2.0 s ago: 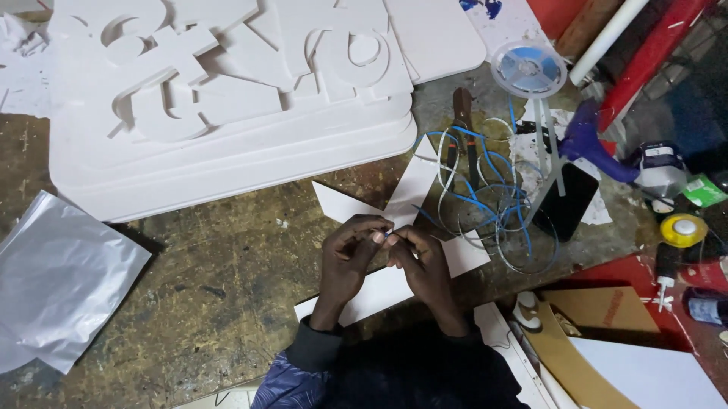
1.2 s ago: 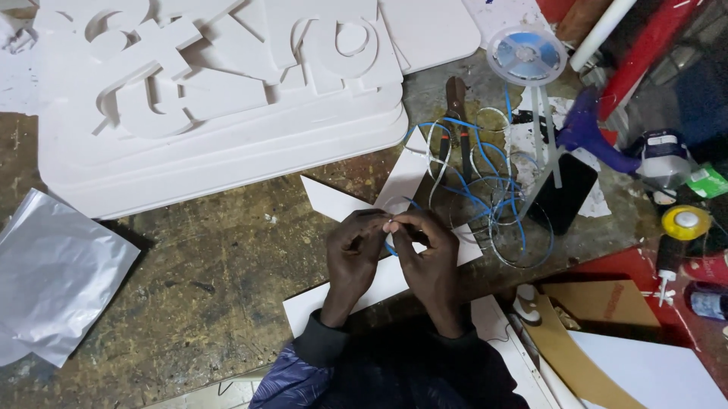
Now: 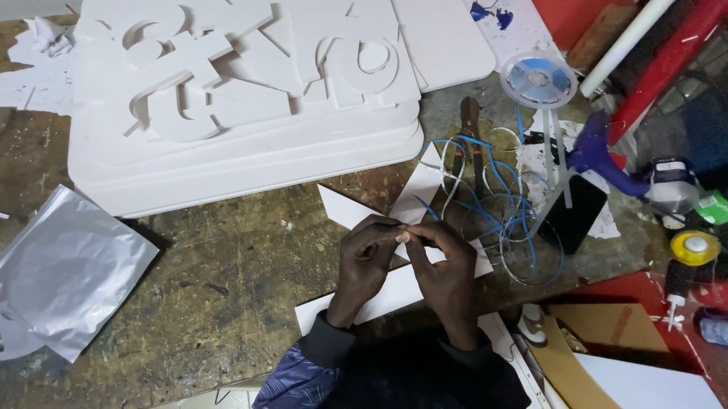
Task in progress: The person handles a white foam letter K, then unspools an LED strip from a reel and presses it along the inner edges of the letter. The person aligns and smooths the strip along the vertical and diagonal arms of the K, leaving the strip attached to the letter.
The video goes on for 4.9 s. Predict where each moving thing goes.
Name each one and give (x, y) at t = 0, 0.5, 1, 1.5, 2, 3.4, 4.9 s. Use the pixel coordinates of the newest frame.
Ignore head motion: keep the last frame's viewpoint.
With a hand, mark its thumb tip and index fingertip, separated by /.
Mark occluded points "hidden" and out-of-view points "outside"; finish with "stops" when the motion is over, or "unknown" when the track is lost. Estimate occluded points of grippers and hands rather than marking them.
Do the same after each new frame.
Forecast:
left hand: (405, 235)/(406, 233) (398, 236)/(402, 235) (397, 240)/(403, 238) (400, 244)/(403, 244) (398, 242)/(400, 243) (387, 240)/(392, 236) (375, 244)/(390, 242)
right hand: (408, 233)/(405, 231) (405, 237)/(403, 233) (405, 239)/(404, 236) (401, 246)/(407, 241) (403, 243)/(407, 241) (395, 241)/(392, 236) (398, 245)/(393, 240)

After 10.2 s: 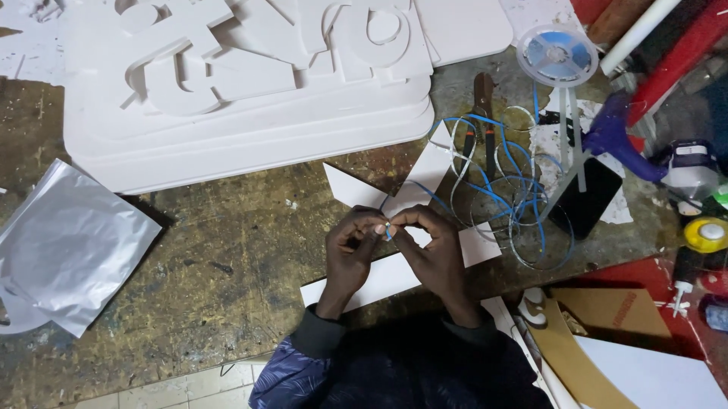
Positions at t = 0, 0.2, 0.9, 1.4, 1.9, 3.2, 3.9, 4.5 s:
left hand: (382, 222)/(387, 217) (383, 223)/(388, 219) (385, 229)/(384, 227) (384, 231)/(385, 230) (380, 230)/(384, 228) (381, 226)/(383, 225) (383, 234)/(389, 226) (379, 237)/(381, 231)

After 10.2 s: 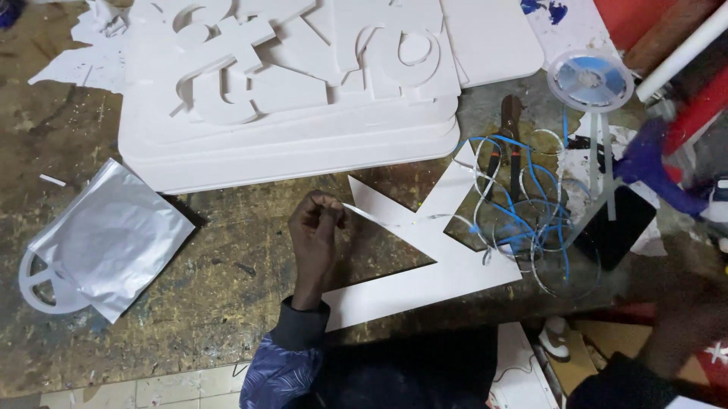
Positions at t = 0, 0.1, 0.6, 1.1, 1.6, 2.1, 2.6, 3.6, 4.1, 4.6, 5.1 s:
white foam letter K: (425, 232) (425, 232) (425, 232) (425, 232) (419, 236) (433, 224) (402, 209) (401, 209) (408, 207) stops
LED strip with blue backing: (506, 227) (511, 231) (516, 228) (534, 236) (519, 229) (516, 235) (498, 234) (470, 231) (471, 226) stops
left hand: (341, 202)/(346, 214) (354, 206)/(359, 213) (393, 237)/(401, 234) (391, 304)/(395, 257) (402, 312)/(422, 274) (406, 296)/(410, 274) (378, 274)/(381, 263) (286, 250)/(286, 234) (284, 251)/(286, 235) (296, 254)/(288, 237) (298, 253)/(291, 242)
right hand: (690, 280)/(683, 298) (662, 270)/(658, 279) (409, 244)/(395, 241) (656, 220)/(661, 221) (501, 261)/(495, 257) (501, 257)/(495, 250) (434, 254)/(429, 248) (311, 264)/(311, 263) stops

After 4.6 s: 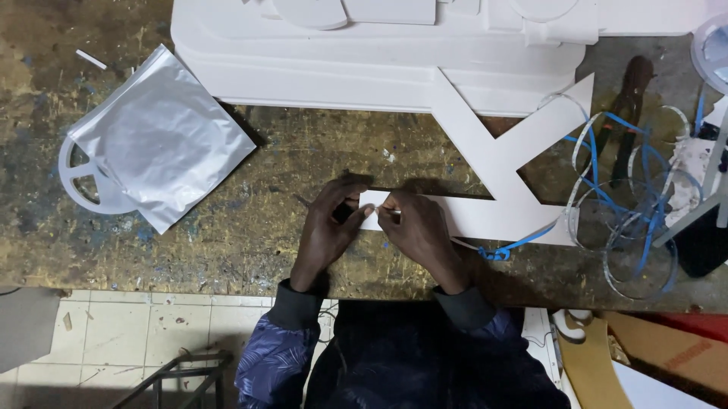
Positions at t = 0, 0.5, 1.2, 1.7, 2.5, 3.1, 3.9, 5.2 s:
left hand: (375, 207)/(369, 186) (372, 204)/(367, 190) (370, 203)/(361, 192) (367, 203)/(360, 197) (431, 259)/(415, 215) (427, 252)/(413, 212) (432, 249)/(415, 209) (514, 249)/(519, 205)
right hand: (378, 217)/(382, 218) (380, 212)/(382, 214) (418, 214)/(416, 207) (419, 215)/(416, 211) (414, 214)/(414, 209) (515, 219)/(514, 216) (515, 225)/(513, 220) (510, 218)/(508, 213)

